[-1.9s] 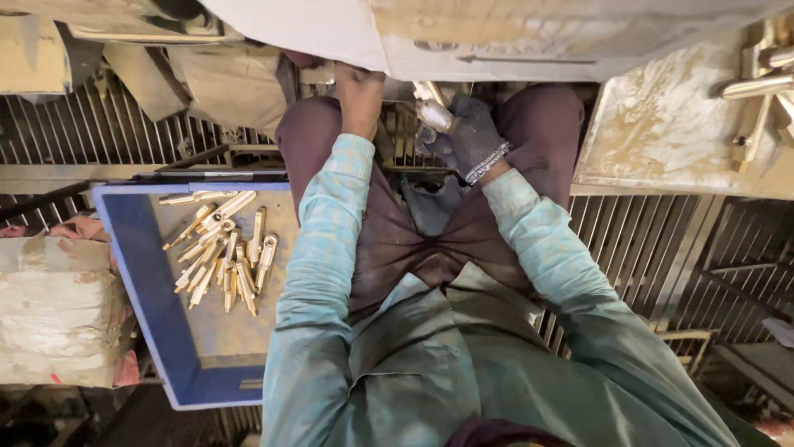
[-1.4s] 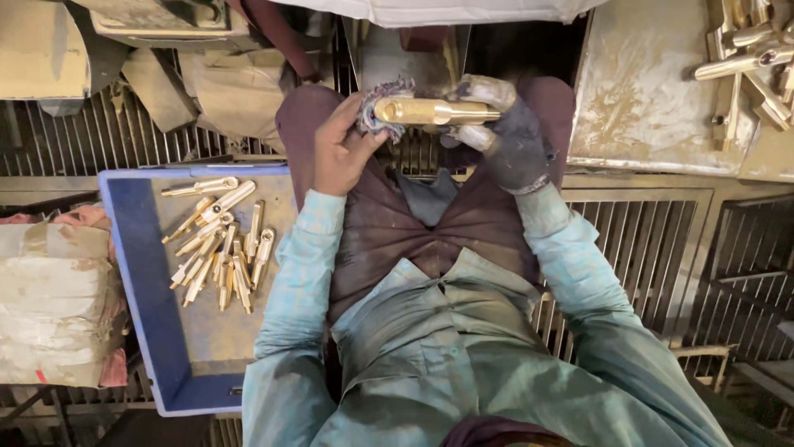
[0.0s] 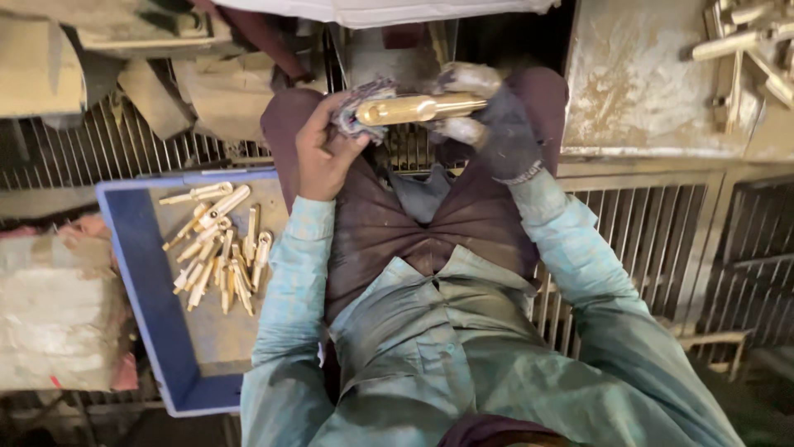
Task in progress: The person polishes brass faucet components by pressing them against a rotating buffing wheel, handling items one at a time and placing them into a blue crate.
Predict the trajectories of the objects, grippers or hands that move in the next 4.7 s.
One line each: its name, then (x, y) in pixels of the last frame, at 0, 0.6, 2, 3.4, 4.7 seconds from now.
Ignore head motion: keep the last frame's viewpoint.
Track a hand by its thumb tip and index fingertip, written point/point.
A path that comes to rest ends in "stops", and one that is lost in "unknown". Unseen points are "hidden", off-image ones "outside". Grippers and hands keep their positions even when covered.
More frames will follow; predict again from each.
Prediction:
multicolored cloth pad: (360, 109) (391, 72) (379, 71) (379, 70) (386, 81)
brass faucet handle: (419, 108) (426, 58) (418, 55) (428, 56) (432, 67)
left hand: (367, 135)/(351, 96) (389, 65)/(390, 65) (380, 71)/(380, 58) (382, 81)/(378, 58) (386, 86)/(385, 75)
right hand: (449, 126)/(452, 87) (464, 60)/(464, 52) (448, 65)/(454, 49) (447, 68)/(451, 57) (453, 78)/(453, 71)

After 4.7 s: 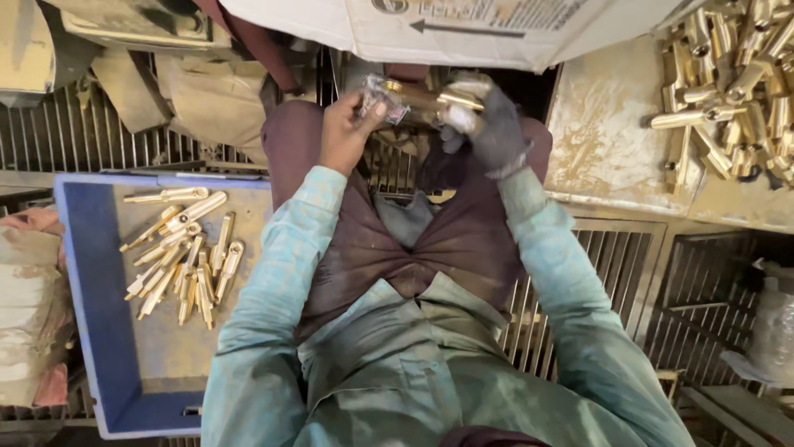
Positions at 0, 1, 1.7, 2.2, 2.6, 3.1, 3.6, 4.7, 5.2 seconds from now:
multicolored cloth pad: (382, 102) (396, 101) (376, 102) (152, 224) (193, 241) (270, 149) (473, 156) (414, 88) (416, 88)
brass faucet handle: (431, 96) (438, 103) (426, 109) (132, 208) hidden hidden hidden (162, 221) (162, 221)
brass faucet handle: (677, 155) (677, 155) (677, 155) (677, 155) (677, 155) (669, 139) (563, 159) (417, 107) (427, 101)
left hand: (383, 108)/(381, 96) (393, 96)/(398, 87) (376, 110)/(368, 92) (184, 240)/(152, 230) (202, 222)/(185, 214) (291, 119)/(283, 103) (455, 156)/(463, 148) (411, 88)/(414, 83) (407, 84)/(410, 91)
right hand: (452, 109)/(451, 102) (475, 112)/(473, 99) (441, 134)/(442, 106) (396, 228)/(390, 179) (645, 130)/(670, 124) (649, 162)/(666, 156) (601, 203)/(585, 159) (400, 137)/(407, 127) (419, 88)/(408, 107)

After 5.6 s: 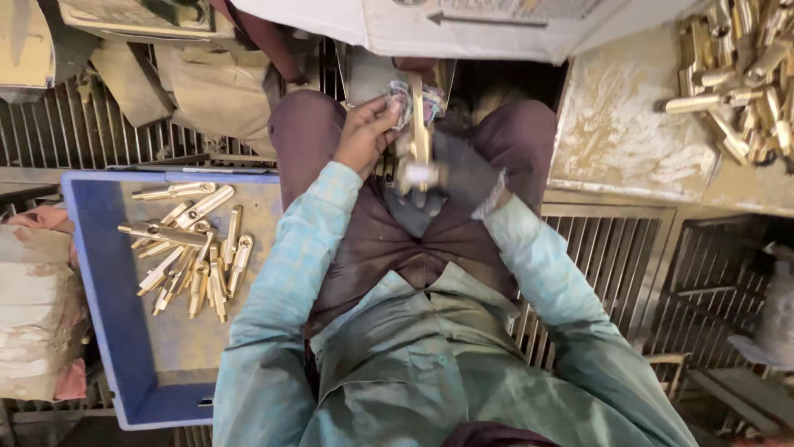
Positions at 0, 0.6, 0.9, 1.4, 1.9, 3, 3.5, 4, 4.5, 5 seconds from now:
multicolored cloth pad: (412, 104) (414, 120) (389, 90) (400, 103) (405, 99) (371, 114) (363, 53) (368, 53) (373, 52) (389, 93)
brass faucet handle: (418, 128) (432, 161) (414, 129) (412, 114) (411, 104) (416, 142) (413, 73) (418, 80) (424, 79) (449, 102)
left hand: (395, 110)/(404, 100) (411, 135)/(409, 102) (394, 94)/(390, 76) (404, 104)/(405, 92) (403, 91)/(407, 89) (379, 128)/(373, 107) (377, 51)/(375, 43) (367, 66)/(352, 55) (382, 58)/(377, 49) (386, 117)/(380, 85)
right hand: (410, 168)/(400, 156) (416, 192)/(419, 147) (404, 166)/(400, 134) (399, 143)/(397, 124) (407, 115)/(396, 115) (433, 185)/(437, 142) (413, 95)/(406, 82) (415, 75)/(410, 75) (428, 102)/(427, 79) (474, 121)/(483, 84)

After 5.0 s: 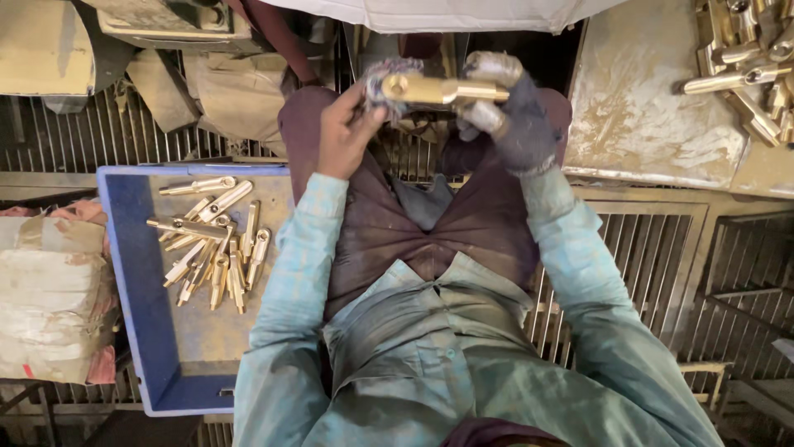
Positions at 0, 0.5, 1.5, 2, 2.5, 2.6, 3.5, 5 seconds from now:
multicolored cloth pad: (387, 87) (400, 83) (384, 79) (380, 77) (385, 79) (382, 74) (390, 82) (396, 71)
brass faucet handle: (443, 91) (434, 71) (440, 80) (417, 75) (419, 69) (418, 65) (425, 72) (450, 77)
left hand: (384, 111)/(378, 79) (391, 72)/(394, 72) (383, 102)/(374, 70) (380, 71)/(378, 59) (383, 68)/(385, 73) (383, 67)/(385, 69) (386, 75)/(387, 70) (391, 93)/(387, 59)
right hand: (471, 108)/(479, 71) (472, 58)/(471, 47) (463, 90)/(470, 59) (459, 76)/(460, 61) (457, 63)/(454, 57) (455, 63)/(450, 65) (462, 77)/(458, 62) (466, 89)/(479, 58)

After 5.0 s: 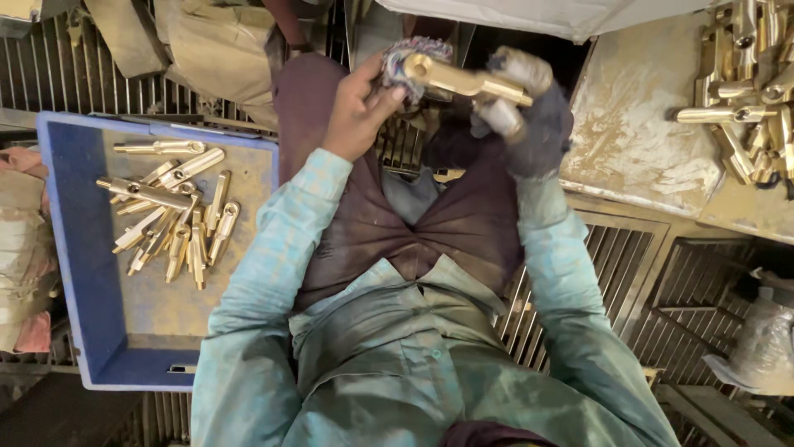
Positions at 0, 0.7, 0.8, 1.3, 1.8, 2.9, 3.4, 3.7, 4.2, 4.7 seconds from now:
multicolored cloth pad: (411, 66) (412, 71) (414, 72) (324, 136) (228, 196) (393, 134) (333, 159) (375, 148) (409, 131) (419, 78)
brass faucet handle: (466, 81) (449, 72) (449, 70) (399, 120) (209, 166) hidden (161, 200) stops
brass faucet handle: (711, 114) (711, 114) (711, 114) hidden hidden (689, 94) (644, 119) (532, 138) (425, 173) (424, 101)
left hand: (402, 89)/(401, 51) (406, 68)/(412, 62) (406, 70)/(412, 65) (345, 141)/(335, 117) (239, 202)/(211, 170) (396, 153)/(388, 133) (323, 171)/(326, 151) (352, 156)/(367, 132) (403, 132)/(413, 122) (416, 79)/(424, 71)
right hand: (486, 98)/(503, 67) (471, 64)/(469, 73) (470, 62)/(471, 69) (414, 165)/(397, 142) (514, 169)/(510, 154) (694, 128)/(697, 126) (639, 123)/(650, 120) (525, 186)/(515, 150) (439, 194)/(409, 175) (402, 139)/(415, 113)

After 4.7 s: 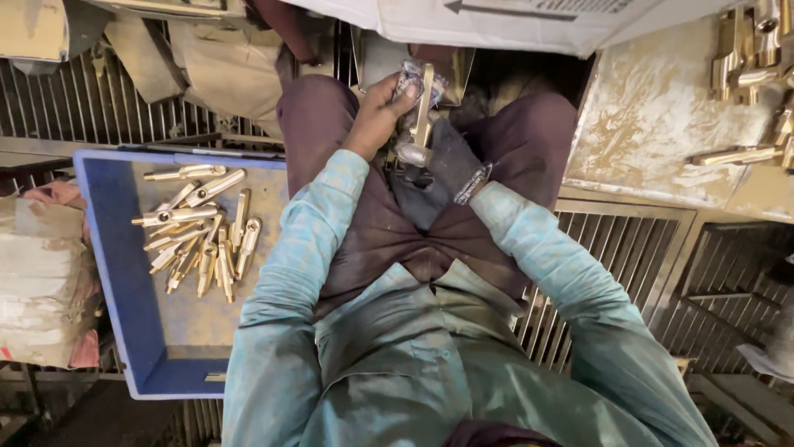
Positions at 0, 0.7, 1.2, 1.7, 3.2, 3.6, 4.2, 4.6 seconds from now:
multicolored cloth pad: (418, 86) (413, 86) (414, 81) (421, 136) (422, 83) (391, 135) (374, 33) (375, 35)
brass faucet handle: (423, 109) (417, 98) (416, 89) (445, 145) (422, 96) (428, 166) (417, 66) (424, 54)
left hand: (415, 87)/(422, 78) (415, 81)/(421, 77) (403, 81)/(412, 87) (431, 143)/(418, 119) (406, 79)/(420, 83) (399, 151)/(395, 124) (379, 33)/(384, 34) (376, 46)/(367, 39)
right hand: (403, 149)/(415, 121) (404, 130)/(401, 122) (413, 111)/(400, 110) (416, 178)/(442, 124) (417, 121)/(404, 123) (426, 199)/(443, 150) (421, 86)/(414, 67) (422, 68)/(425, 82)

